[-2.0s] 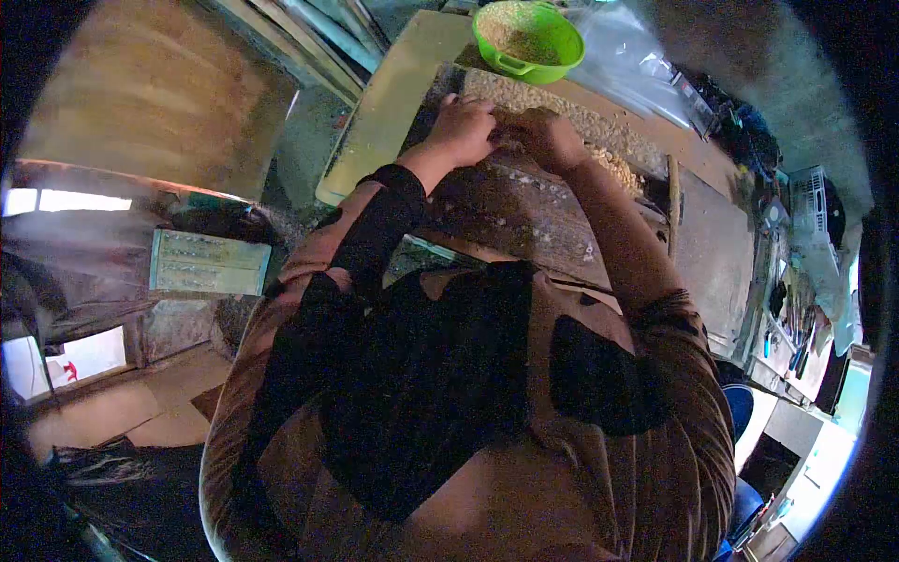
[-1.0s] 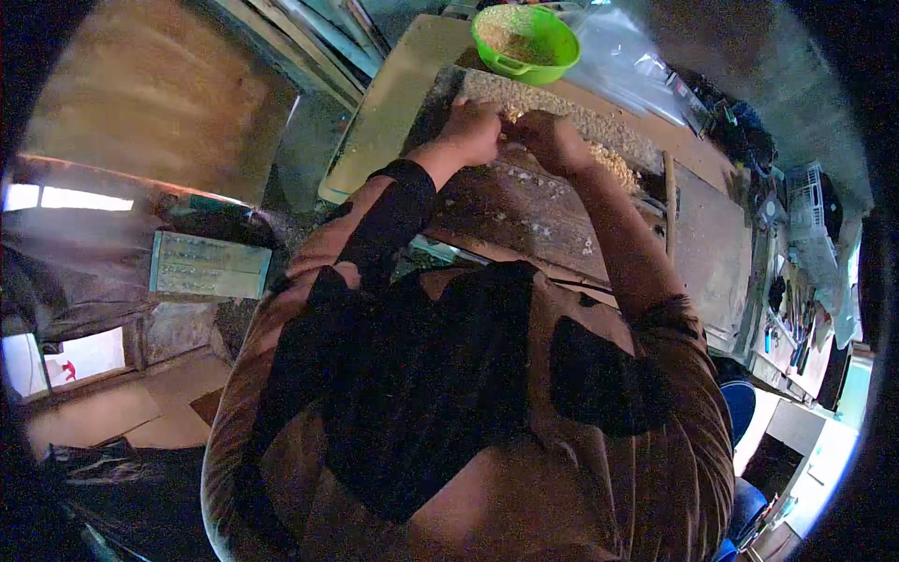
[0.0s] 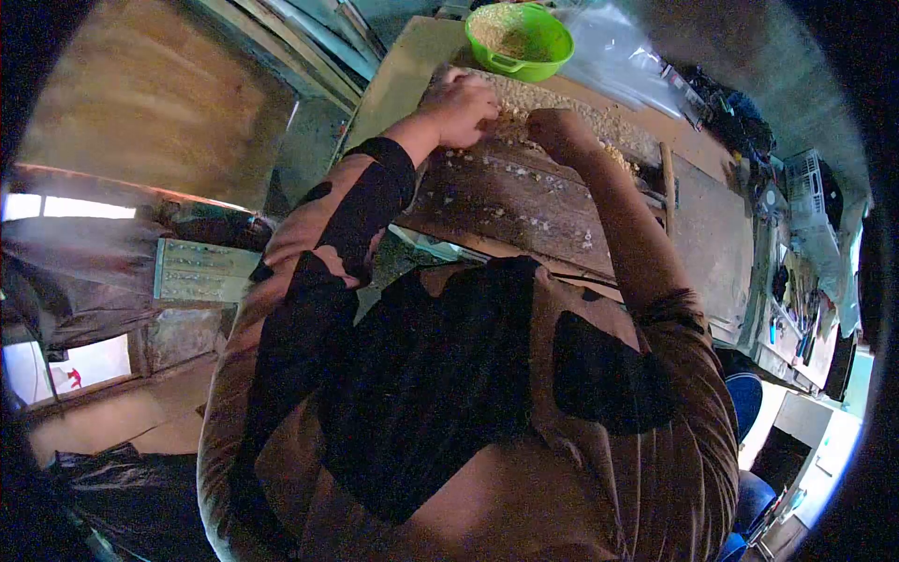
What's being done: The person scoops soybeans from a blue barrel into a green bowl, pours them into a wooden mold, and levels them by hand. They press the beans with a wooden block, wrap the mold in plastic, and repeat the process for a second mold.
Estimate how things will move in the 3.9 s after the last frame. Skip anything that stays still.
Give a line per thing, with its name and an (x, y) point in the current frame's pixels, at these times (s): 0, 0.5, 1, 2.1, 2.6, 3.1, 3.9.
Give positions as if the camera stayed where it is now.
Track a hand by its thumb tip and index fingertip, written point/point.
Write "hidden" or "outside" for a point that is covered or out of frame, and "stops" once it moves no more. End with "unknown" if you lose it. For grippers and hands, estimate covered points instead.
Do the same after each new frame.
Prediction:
left hand: (479, 125)/(490, 112) (471, 112)/(468, 106) (456, 122)/(455, 115) (442, 139)/(443, 131) (441, 142)/(442, 130) (448, 143)/(449, 135) (446, 143)/(447, 135)
right hand: (533, 126)/(535, 127) (549, 121)/(546, 110) (550, 133)/(548, 128) (471, 104)/(464, 103) (467, 122)/(463, 120) (540, 111)/(537, 107) (489, 112)/(488, 110)

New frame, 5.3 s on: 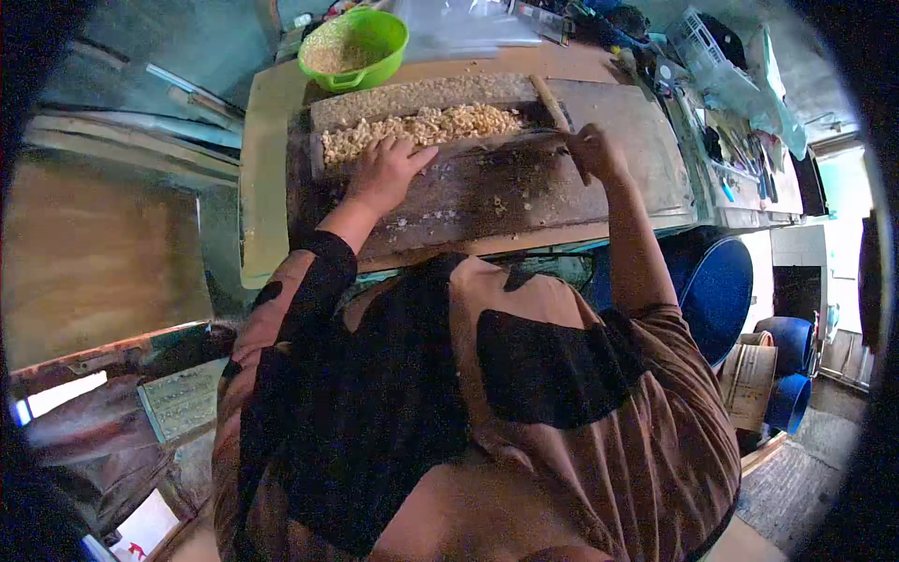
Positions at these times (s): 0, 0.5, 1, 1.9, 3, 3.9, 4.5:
wooden rolling stick: (560, 126) (580, 120) (559, 135) stops
left hand: (408, 158)/(435, 145) (488, 156)/(495, 150) (426, 155)/(441, 142) (335, 186)/(344, 172) (331, 187)/(330, 183) (331, 197)/(324, 187) (333, 115)/(305, 91)
right hand: (569, 134)/(582, 133) (581, 133)/(579, 129) (560, 131)/(572, 127) (419, 137)/(419, 128) (348, 114)/(346, 113) (373, 34)/(373, 39) (434, 57)/(433, 46)

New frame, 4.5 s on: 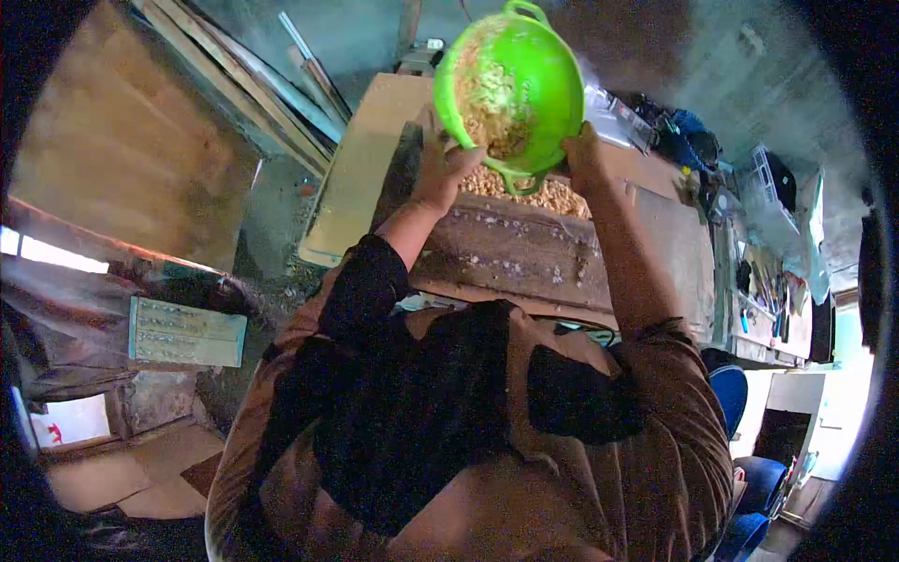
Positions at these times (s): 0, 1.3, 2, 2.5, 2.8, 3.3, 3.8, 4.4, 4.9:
green plastic colander bowl: (510, 96) (540, 177) (556, 200) (527, 203) (494, 207) (488, 207) (488, 207) (484, 206) (476, 203)
left hand: (474, 146)/(451, 114) (499, 209)/(494, 154) (543, 223)/(529, 180) (489, 207)/(484, 195) (451, 210)/(458, 202) (441, 213)/(449, 207) (439, 212)/(449, 206) (431, 212)/(447, 208) (425, 210)/(436, 203)
right hand: (556, 133)/(556, 123) (541, 160)/(524, 145) (514, 190)/(491, 202) (556, 175)/(532, 166) (629, 163)/(610, 154) (590, 185)/(590, 182) (607, 177)/(597, 170) (592, 184)/(582, 180) (569, 204)/(568, 201)

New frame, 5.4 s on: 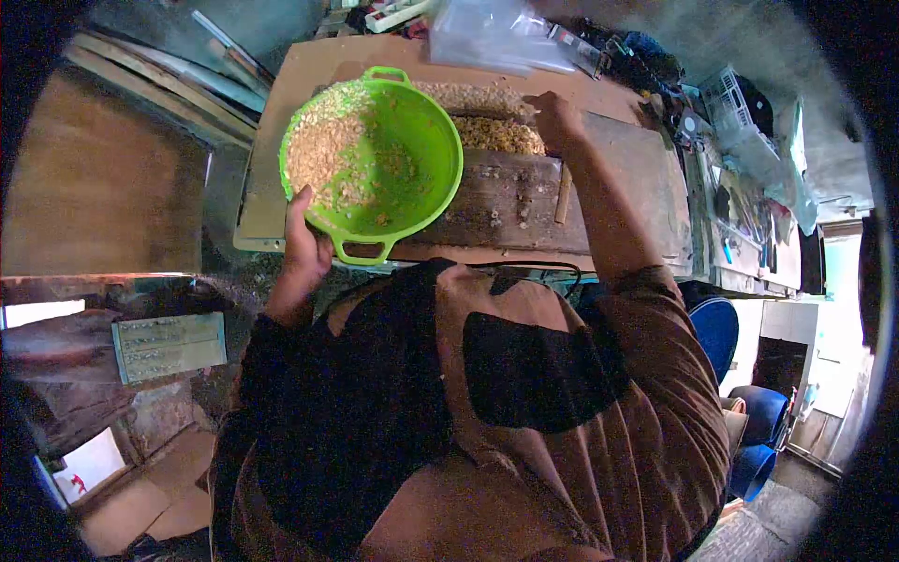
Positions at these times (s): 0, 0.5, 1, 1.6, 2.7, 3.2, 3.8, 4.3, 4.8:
green plastic colander bowl: (371, 160) (371, 161) (371, 161) (375, 163) (644, 433) (654, 405) (609, 317) (613, 298) (674, 333)
left hand: (304, 183)/(326, 171) (304, 184)/(325, 172) (303, 186)/(324, 174) (303, 189)/(324, 177) (620, 386)/(615, 359) (665, 307)/(673, 273) (667, 280)/(680, 267) (668, 280)/(681, 267) (685, 307)/(694, 277)
right hand: (534, 110)/(532, 101) (544, 95)/(533, 87) (540, 112)/(535, 110) (501, 117)/(514, 105) (648, 455)/(646, 448) (652, 412)/(670, 427) (601, 324)/(619, 317) (626, 313)/(625, 298) (682, 360)/(676, 350)

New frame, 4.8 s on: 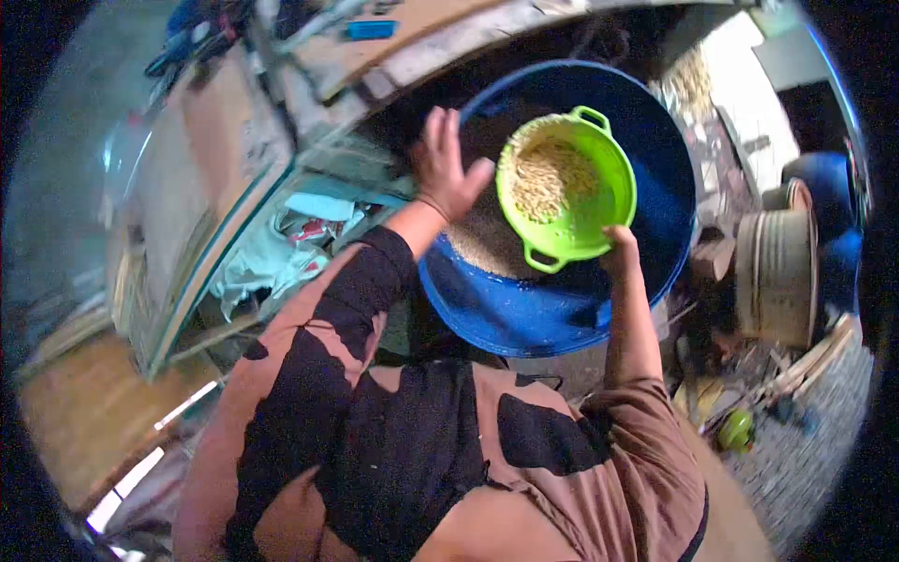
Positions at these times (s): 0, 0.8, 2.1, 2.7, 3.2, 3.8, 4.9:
green plastic colander bowl: (566, 187) (98, 381) (105, 334) (98, 322) (109, 327) (106, 346) (109, 343)
left hand: (488, 161)/(453, 109) (112, 410)/(111, 384) (105, 366)/(113, 348) (100, 346)/(101, 329) (105, 346)/(111, 332) (104, 369)/(110, 353) (106, 367)/(113, 352)
right hand: (606, 224)/(595, 208) (118, 314)/(124, 278) (118, 250)/(117, 229) (99, 304)/(99, 299) (98, 335)/(102, 346) (78, 269)/(83, 277) (135, 243)/(132, 244)

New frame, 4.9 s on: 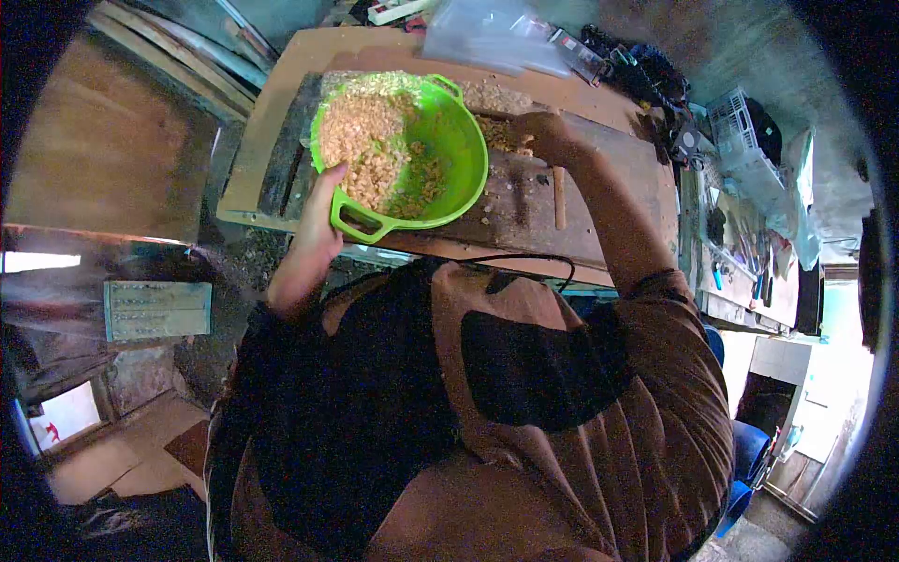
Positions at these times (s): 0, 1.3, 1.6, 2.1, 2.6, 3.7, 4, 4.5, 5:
green plastic colander bowl: (399, 152) (399, 153) (391, 157) (377, 157) (378, 158) (465, 74) (409, 11) (379, 28) (366, 28)
wooden rolling stick: (559, 190) (559, 190) (559, 190) (559, 190) (559, 190) (559, 190) (559, 190) (512, 149) (533, 175)
left hand: (339, 160)/(354, 156) (347, 164)/(360, 157) (334, 167)/(356, 161) (315, 173)/(338, 166) (319, 173)/(341, 163) (418, 46)/(437, 61) (380, 1)/(388, 15) (372, 23)/(355, 19) (445, 153)/(455, 151)
right hand: (531, 141)/(519, 131) (350, 176)/(353, 168) (384, 148)/(381, 135) (480, 102)/(473, 94) (500, 98)/(497, 91) (477, 59)/(472, 35) (583, 152)/(601, 159) (552, 192)/(553, 192) (560, 196)/(563, 194)

